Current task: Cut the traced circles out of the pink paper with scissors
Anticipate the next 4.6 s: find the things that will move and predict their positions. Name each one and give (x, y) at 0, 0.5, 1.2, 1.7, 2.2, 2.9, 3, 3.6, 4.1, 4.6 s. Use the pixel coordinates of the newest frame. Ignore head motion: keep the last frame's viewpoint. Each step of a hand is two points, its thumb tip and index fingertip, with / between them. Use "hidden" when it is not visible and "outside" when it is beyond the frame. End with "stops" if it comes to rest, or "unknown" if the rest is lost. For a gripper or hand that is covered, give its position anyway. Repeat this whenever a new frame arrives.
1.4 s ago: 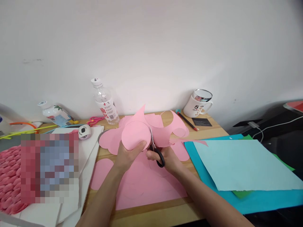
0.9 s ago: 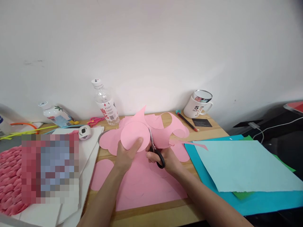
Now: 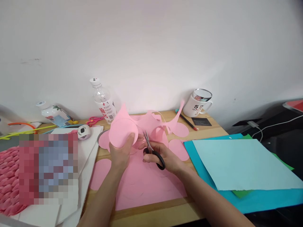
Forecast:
black-handled scissors: (151, 150) (162, 144) (156, 147) stops
pink paper circle: (124, 133) (130, 134) (133, 136) (137, 137) stops
pink paper offcut: (155, 125) (147, 129) (168, 121) (162, 119) (159, 121) (158, 120) (157, 120) (159, 120) (159, 124) (160, 124)
left hand: (134, 133)/(129, 131) (140, 136)/(135, 129) (143, 139)/(137, 126) (146, 141)/(142, 134) (145, 141)/(137, 128) (144, 141)/(139, 130) (144, 141)/(141, 133) (144, 139)/(138, 137) stops
right hand: (143, 161)/(141, 152) (164, 146)/(144, 132) (150, 158)/(147, 151) (150, 161)/(154, 153) (149, 157)/(153, 153) (147, 156)/(151, 153) (148, 156)/(152, 154) (146, 156)/(150, 154) (147, 157)/(154, 153) (147, 157)/(154, 154)

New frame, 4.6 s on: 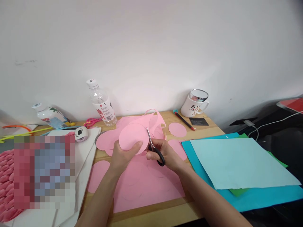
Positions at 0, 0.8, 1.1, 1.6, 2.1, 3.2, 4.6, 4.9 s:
left hand: (142, 141)/(137, 139) (143, 143)/(138, 140) (142, 142)/(138, 140) (140, 141)/(137, 140) (143, 142)/(137, 144) (142, 140)/(136, 152) (141, 141)/(134, 152) (144, 142)/(137, 154)

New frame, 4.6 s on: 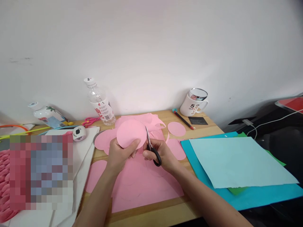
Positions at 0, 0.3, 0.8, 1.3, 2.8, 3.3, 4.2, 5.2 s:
left hand: (140, 140)/(132, 151) (143, 141)/(136, 153) (142, 144)/(133, 153) (141, 144)/(132, 152) (142, 144)/(134, 152) (141, 140)/(135, 148) (142, 144)/(136, 147) (142, 144)/(138, 140)

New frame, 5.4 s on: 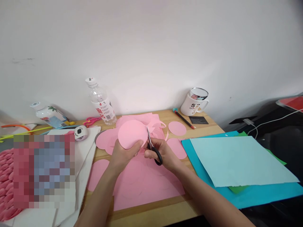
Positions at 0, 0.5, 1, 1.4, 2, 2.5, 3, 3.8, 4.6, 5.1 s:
black-handled scissors: (151, 147) (151, 147) (151, 147) (151, 147) (158, 140) (171, 134) (163, 137) (204, 141) (187, 140) (177, 140)
pink paper circle: (133, 134) (132, 134) (133, 134) (133, 134) (133, 133) (131, 132) (106, 131) hidden hidden hidden
pink paper offcut: (157, 129) (157, 130) (157, 130) (157, 130) (152, 128) (152, 134) (142, 134) (130, 131) (160, 161) (172, 171)
left hand: (142, 143)/(137, 143) (141, 139)/(135, 145) (142, 141)/(133, 153) (143, 143)/(135, 150) (142, 141)/(134, 151) (129, 130)/(142, 140) (120, 127)/(122, 131) (130, 129)/(123, 130) (149, 126)/(147, 149) (191, 187)/(181, 154)
right hand: (142, 154)/(147, 152) (142, 154)/(147, 154) (142, 154)/(146, 152) (142, 154)/(146, 151) (150, 141)/(155, 148) (165, 128)/(164, 137) (154, 135)/(160, 128) (198, 138)/(191, 128) unknown

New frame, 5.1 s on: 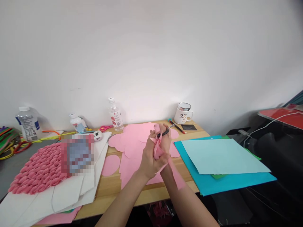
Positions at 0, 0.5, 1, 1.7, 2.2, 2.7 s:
black-handled scissors: (165, 132) (163, 139) (177, 147) (185, 155) (173, 148) (167, 120)
pink paper offcut: (160, 148) (147, 136) (170, 157) hidden hidden hidden
pink sheet with traced circles: (138, 157) (138, 157) (138, 157) (145, 155) (146, 150) (155, 143)
left hand: (168, 150)/(164, 136) (145, 135)/(144, 129) (179, 165)/(176, 147) (150, 173)/(159, 168) (152, 161)/(156, 162) (158, 160)/(166, 156)
right hand: (154, 124)/(152, 121) (161, 130)/(158, 132) (171, 147)/(167, 148) (177, 153)/(179, 156) (163, 148)/(170, 148) (155, 118)/(163, 120)

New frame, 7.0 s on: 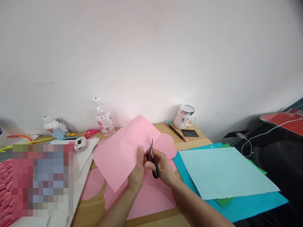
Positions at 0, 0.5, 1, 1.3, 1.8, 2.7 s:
black-handled scissors: (152, 158) (152, 153) (154, 153) (155, 153) stops
left hand: (140, 147)/(139, 148) (137, 148)/(136, 145) (141, 149)/(138, 145) (139, 149)/(143, 146) (146, 149)/(143, 155) (141, 147)/(144, 145)
right hand: (142, 166)/(144, 161) (141, 158)/(147, 153) (142, 155)/(153, 155) (145, 154)/(154, 153) (145, 152)/(153, 155) (146, 152)/(149, 149)

